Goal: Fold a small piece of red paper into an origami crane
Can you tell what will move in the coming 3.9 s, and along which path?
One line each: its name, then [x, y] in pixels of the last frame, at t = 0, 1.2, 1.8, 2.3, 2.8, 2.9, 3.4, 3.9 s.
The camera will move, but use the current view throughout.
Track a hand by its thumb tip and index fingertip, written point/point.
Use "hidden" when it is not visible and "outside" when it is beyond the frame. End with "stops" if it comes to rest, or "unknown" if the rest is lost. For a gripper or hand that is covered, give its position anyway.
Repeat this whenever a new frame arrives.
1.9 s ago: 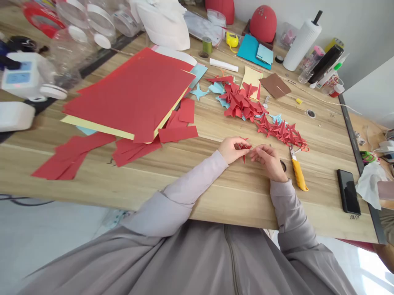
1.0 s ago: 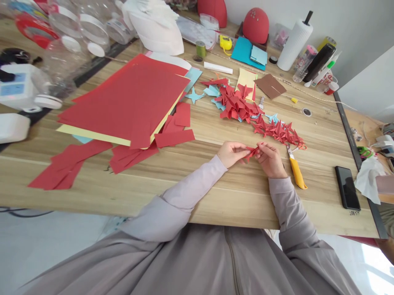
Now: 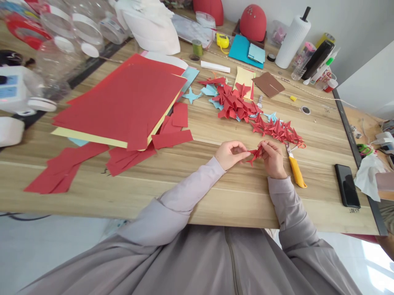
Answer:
small folded red paper piece: [256, 154] [252, 157] [247, 149] [244, 150] [242, 150] stops
left hand: [253, 154]/[246, 153] [252, 157]/[258, 154] [251, 155]/[252, 148] [250, 153]/[250, 146] [251, 151]/[247, 150] stops
right hand: [262, 142]/[259, 148] [255, 145]/[253, 150] [254, 148]/[254, 145] [248, 151]/[247, 149] stops

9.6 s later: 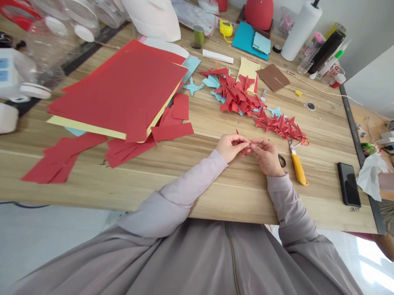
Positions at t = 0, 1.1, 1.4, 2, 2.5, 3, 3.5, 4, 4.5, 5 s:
left hand: [253, 145]/[250, 144] [252, 146]/[251, 145] [251, 144]/[250, 144] [252, 146]/[251, 145] [253, 145]/[250, 144] [252, 145]/[248, 144] [249, 147]/[249, 140] [247, 148]/[246, 134] [250, 146]/[246, 137] [252, 146]/[248, 141]
right hand: [252, 146]/[253, 142] [252, 146]/[255, 141] [254, 144]/[252, 144] [252, 144]/[251, 148] [252, 143]/[251, 149] [254, 146]/[254, 143] [248, 150]/[250, 149] [247, 150]/[247, 150] [247, 149]/[247, 149] [247, 149]/[252, 148]

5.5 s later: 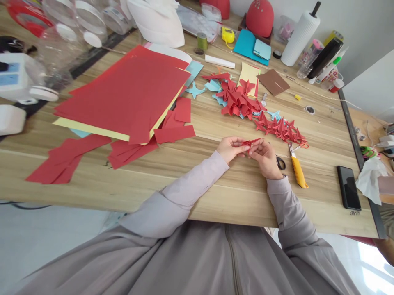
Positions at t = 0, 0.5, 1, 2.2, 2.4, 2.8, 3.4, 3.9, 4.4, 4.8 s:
right hand: [248, 151]/[254, 146] [245, 150]/[246, 148] [247, 150]/[249, 153] [251, 148]/[254, 153] [251, 148]/[255, 154] [256, 144]/[255, 151] [256, 144]/[254, 149] [249, 150]/[250, 153] [248, 152]/[246, 150] [252, 150]/[249, 149]

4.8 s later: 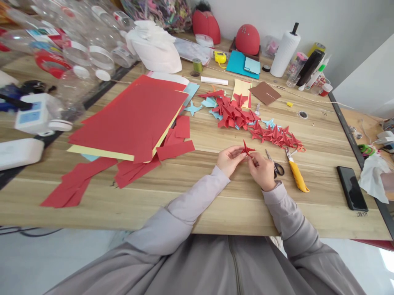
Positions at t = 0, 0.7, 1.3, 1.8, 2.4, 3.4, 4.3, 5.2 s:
small folded red paper piece: [247, 150] [247, 151] [249, 151] [247, 153] [246, 154] [242, 157] [248, 151] [247, 153]
left hand: [249, 154]/[246, 148] [249, 156]/[246, 151] [248, 156]/[247, 154] [247, 157]/[248, 155] [246, 156]/[248, 154] [247, 154]/[245, 157] [247, 156]/[237, 155] [243, 153]/[245, 153]

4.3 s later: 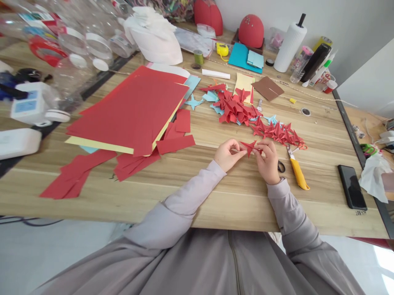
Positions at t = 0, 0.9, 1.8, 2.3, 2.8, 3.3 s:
small folded red paper piece: [249, 147] [248, 149] [248, 148] [247, 150] [247, 151] [270, 125]
left hand: [248, 152]/[238, 151] [245, 150]/[246, 149] [243, 149]/[245, 147] [240, 149]/[244, 148] [236, 147]/[243, 148] [233, 140]/[239, 140]
right hand: [255, 150]/[254, 149] [254, 150]/[250, 150] [250, 152]/[254, 146] [252, 151]/[252, 152] [253, 153]/[250, 153] [273, 126]/[272, 130]

